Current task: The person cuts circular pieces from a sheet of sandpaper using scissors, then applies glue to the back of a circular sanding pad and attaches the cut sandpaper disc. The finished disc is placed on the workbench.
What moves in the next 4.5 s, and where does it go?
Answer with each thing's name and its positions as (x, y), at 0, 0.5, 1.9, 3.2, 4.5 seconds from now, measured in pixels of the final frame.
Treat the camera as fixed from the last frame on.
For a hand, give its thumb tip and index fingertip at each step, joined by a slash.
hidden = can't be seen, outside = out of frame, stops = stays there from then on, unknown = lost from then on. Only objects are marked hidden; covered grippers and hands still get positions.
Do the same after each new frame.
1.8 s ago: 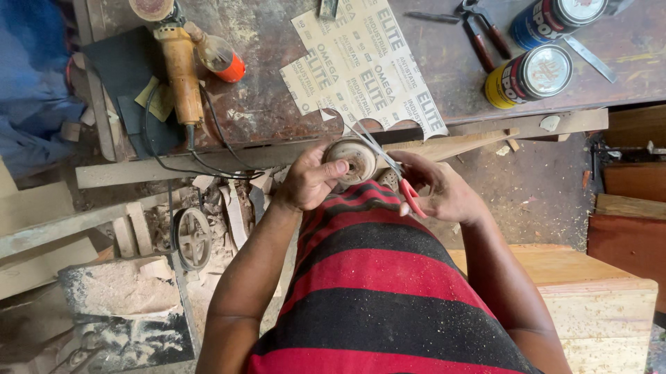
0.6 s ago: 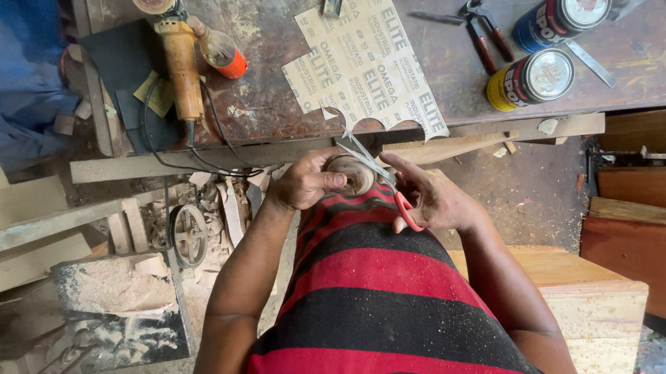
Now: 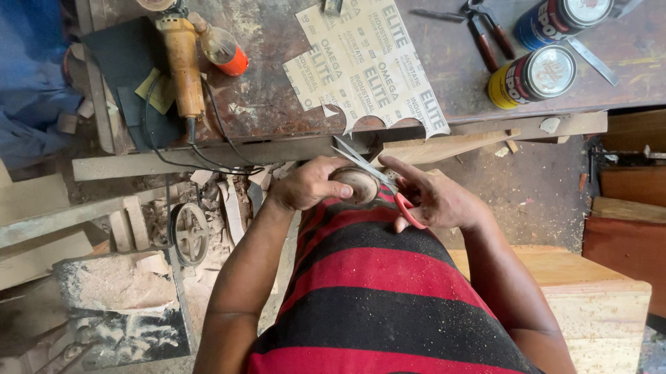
red-handled scissors: (389, 184) (392, 182) (388, 188) (450, 99) (453, 97)
round wooden backing pad: (355, 186) (352, 179) (353, 186) (335, 163) (314, 102)
glue bottle with orange label: (223, 51) (223, 51) (223, 51) (223, 51) (214, 41)
left hand: (348, 194)/(369, 174) (345, 185)/(365, 170) (344, 196)/(366, 182) (338, 166)/(332, 153) (247, 69)/(207, 38)
right hand: (397, 214)/(382, 156) (395, 231)/(384, 155) (396, 221)/(377, 155) (446, 123)/(458, 101) (372, 166)/(378, 152)

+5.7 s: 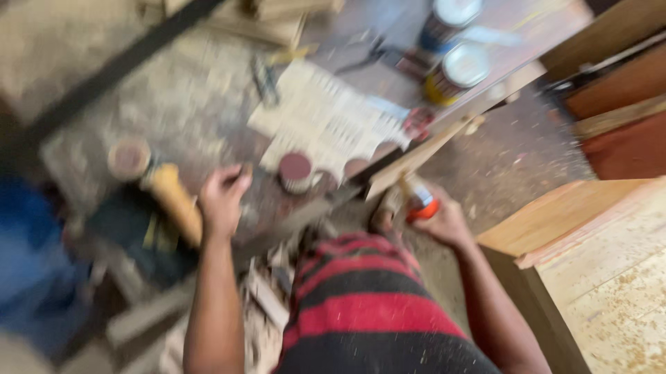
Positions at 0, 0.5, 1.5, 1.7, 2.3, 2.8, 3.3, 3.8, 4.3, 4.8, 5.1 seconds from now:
sandpaper disc: (295, 166) (295, 166) (334, 195) (339, 227) (322, 197) (333, 197) (337, 196) (339, 196) (342, 196) (338, 193) (335, 192)
glue bottle with orange label: (419, 199) (408, 205) (415, 208) (413, 203) (359, 220) (353, 219) (360, 216) (362, 216) (361, 209) (359, 220) (363, 214)
small brown bottle stopper: (233, 178) (248, 203) (251, 212) stops
left hand: (248, 181)/(240, 171) (254, 205)/(249, 195) (308, 199)/(319, 167) (299, 234)/(320, 202) (298, 201)/(319, 182) (312, 199)/(332, 187) (312, 197)/(333, 184) (316, 197)/(335, 183) (320, 196)/(339, 186) (313, 195)/(336, 183) (311, 192)/(332, 180)
right hand: (407, 220)/(418, 186) (404, 231)/(412, 201) (409, 234)/(416, 195) (409, 229)/(418, 186) (389, 239)/(378, 189) (387, 237)/(375, 189) (388, 236)/(379, 185) (391, 232)/(381, 189) (381, 230)/(381, 178) (388, 238)/(374, 188) (390, 233)/(379, 184)

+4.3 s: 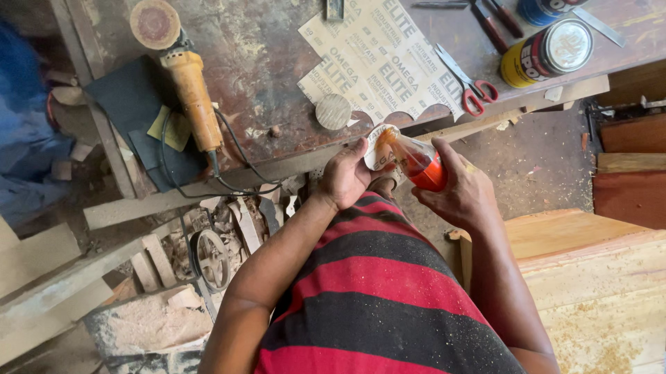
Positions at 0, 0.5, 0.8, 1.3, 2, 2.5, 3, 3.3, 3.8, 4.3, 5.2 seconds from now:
sandpaper disc: (381, 145) (378, 140) (377, 139) (381, 141) (377, 136) (381, 141) (374, 139) (372, 131) (357, 126) (325, 132) (323, 129)
glue bottle with orange label: (418, 163) (409, 174) (414, 171) (418, 160) (423, 161) (419, 159) (419, 158) (410, 158) (399, 154) (366, 156) (356, 147)
left hand: (360, 137)/(382, 134) (353, 133)/(379, 129) (353, 129)/(379, 124) (361, 131)/(384, 127) (356, 130)/(378, 122) (364, 135)/(381, 133) (360, 137)/(377, 124) (368, 142)/(378, 123) (354, 146)/(361, 125) (305, 135)/(323, 128) (315, 148)/(319, 121)
right hand: (414, 193)/(436, 139) (417, 203)/(423, 147) (421, 199)/(428, 145) (421, 190)/(432, 135) (422, 192)/(434, 139) (418, 189)/(431, 139) (416, 189)/(426, 138) (408, 189)/(415, 139) (398, 187)/(399, 138) (376, 185)/(368, 131) (361, 180)/(356, 126)

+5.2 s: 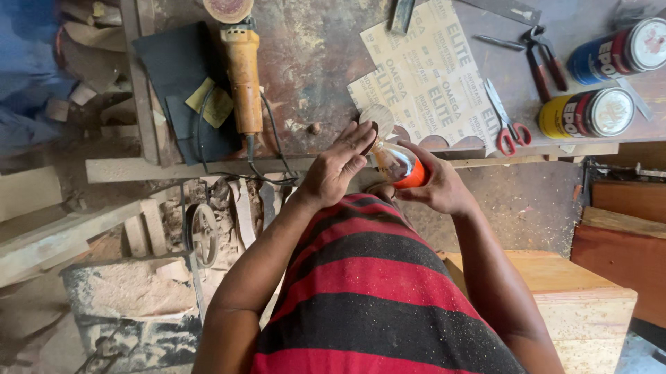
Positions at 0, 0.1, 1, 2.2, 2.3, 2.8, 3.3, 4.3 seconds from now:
round wooden backing pad: (378, 118) (378, 118) (378, 118) (378, 118) (378, 118) (381, 123) (426, 178) (438, 190)
sandpaper disc: (370, 139) (360, 138) (265, 182) (293, 190) (297, 189) (314, 204) (323, 202) (413, 178)
glue bottle with orange label: (399, 164) (399, 158) (343, 86) (332, 86) stops
small brown bottle stopper: (315, 128) (315, 128) (315, 128) (337, 72) (339, 70) stops
left hand: (363, 158)/(372, 132) (354, 158)/(360, 133) (233, 191)/(259, 171) (266, 191)/(288, 180) (269, 189)/(292, 179) (272, 210)/(320, 191) (277, 206)/(327, 183) (396, 166)/(427, 169)
right hand: (397, 197)/(401, 143) (394, 192)/(392, 139) (343, 111)/(356, 66) (342, 63)/(343, 48) (347, 66)/(347, 46) (376, 128)/(390, 100) (433, 185)/(433, 150) (413, 204)/(457, 174)

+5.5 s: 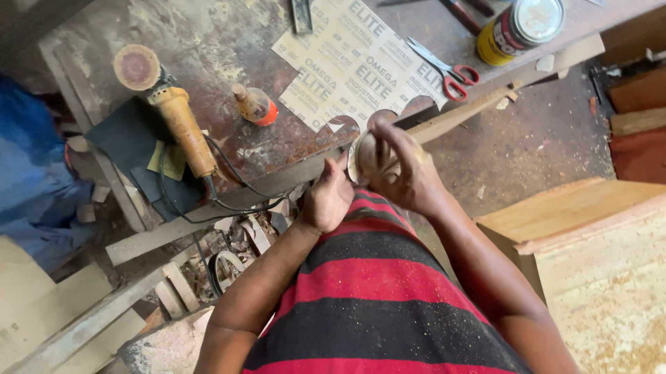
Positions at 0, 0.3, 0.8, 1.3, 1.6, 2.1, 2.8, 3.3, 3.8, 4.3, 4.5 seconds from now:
round wooden backing pad: (374, 157) (363, 152) (369, 155) (369, 153) (370, 148) (373, 139) (361, 155) (360, 154) (355, 157) (382, 139) (395, 136)
sandpaper disc: (354, 159) (348, 153) (351, 156) (351, 156) (352, 159) (352, 149) (345, 158) (343, 156) (339, 156) (374, 139) (391, 136)
left hand: (323, 160)/(366, 138) (329, 165)/(360, 129) (319, 144)/(371, 138) (321, 163)/(361, 134) (320, 161)/(362, 138) (328, 173)/(360, 137) (315, 164)/(359, 143) (311, 165)/(360, 141) (307, 154)/(361, 133) (390, 209)/(363, 128) (394, 219)/(372, 139)
right hand: (367, 167)/(380, 123) (360, 165)/(384, 107) (368, 172)/(380, 119) (363, 173)/(384, 112) (363, 170)/(382, 110) (365, 157)/(388, 103) (358, 180)/(370, 118) (357, 172)/(369, 118) (353, 172)/(362, 123) (398, 138)/(385, 106) (414, 133)/(394, 96)

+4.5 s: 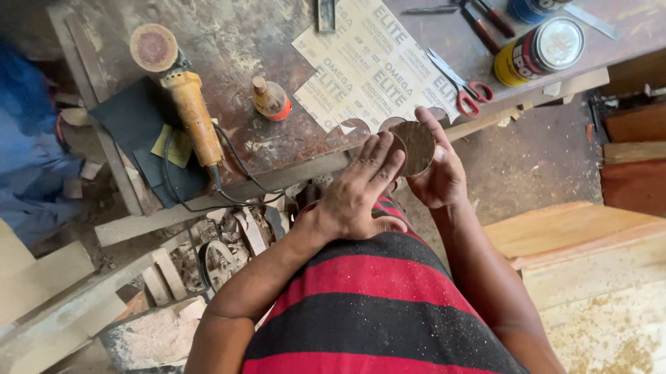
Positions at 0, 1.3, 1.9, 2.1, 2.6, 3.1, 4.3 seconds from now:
round wooden backing pad: (413, 149) (385, 146) (404, 148) (396, 150) (381, 153) (376, 204) outside
sandpaper disc: (411, 149) (370, 152) (402, 146) (424, 139) (374, 155) (370, 213) outside
left hand: (404, 230)/(394, 149) (335, 170)/(379, 125) (404, 238)/(409, 163) (414, 230)/(419, 143) (387, 213)/(367, 144) (358, 231)/(372, 198) outside
right hand: (435, 149)/(417, 108) (378, 159)/(400, 116) (430, 159)/(409, 115) (424, 163)/(404, 120) (383, 161)/(388, 125) (386, 218)/(369, 183) outside

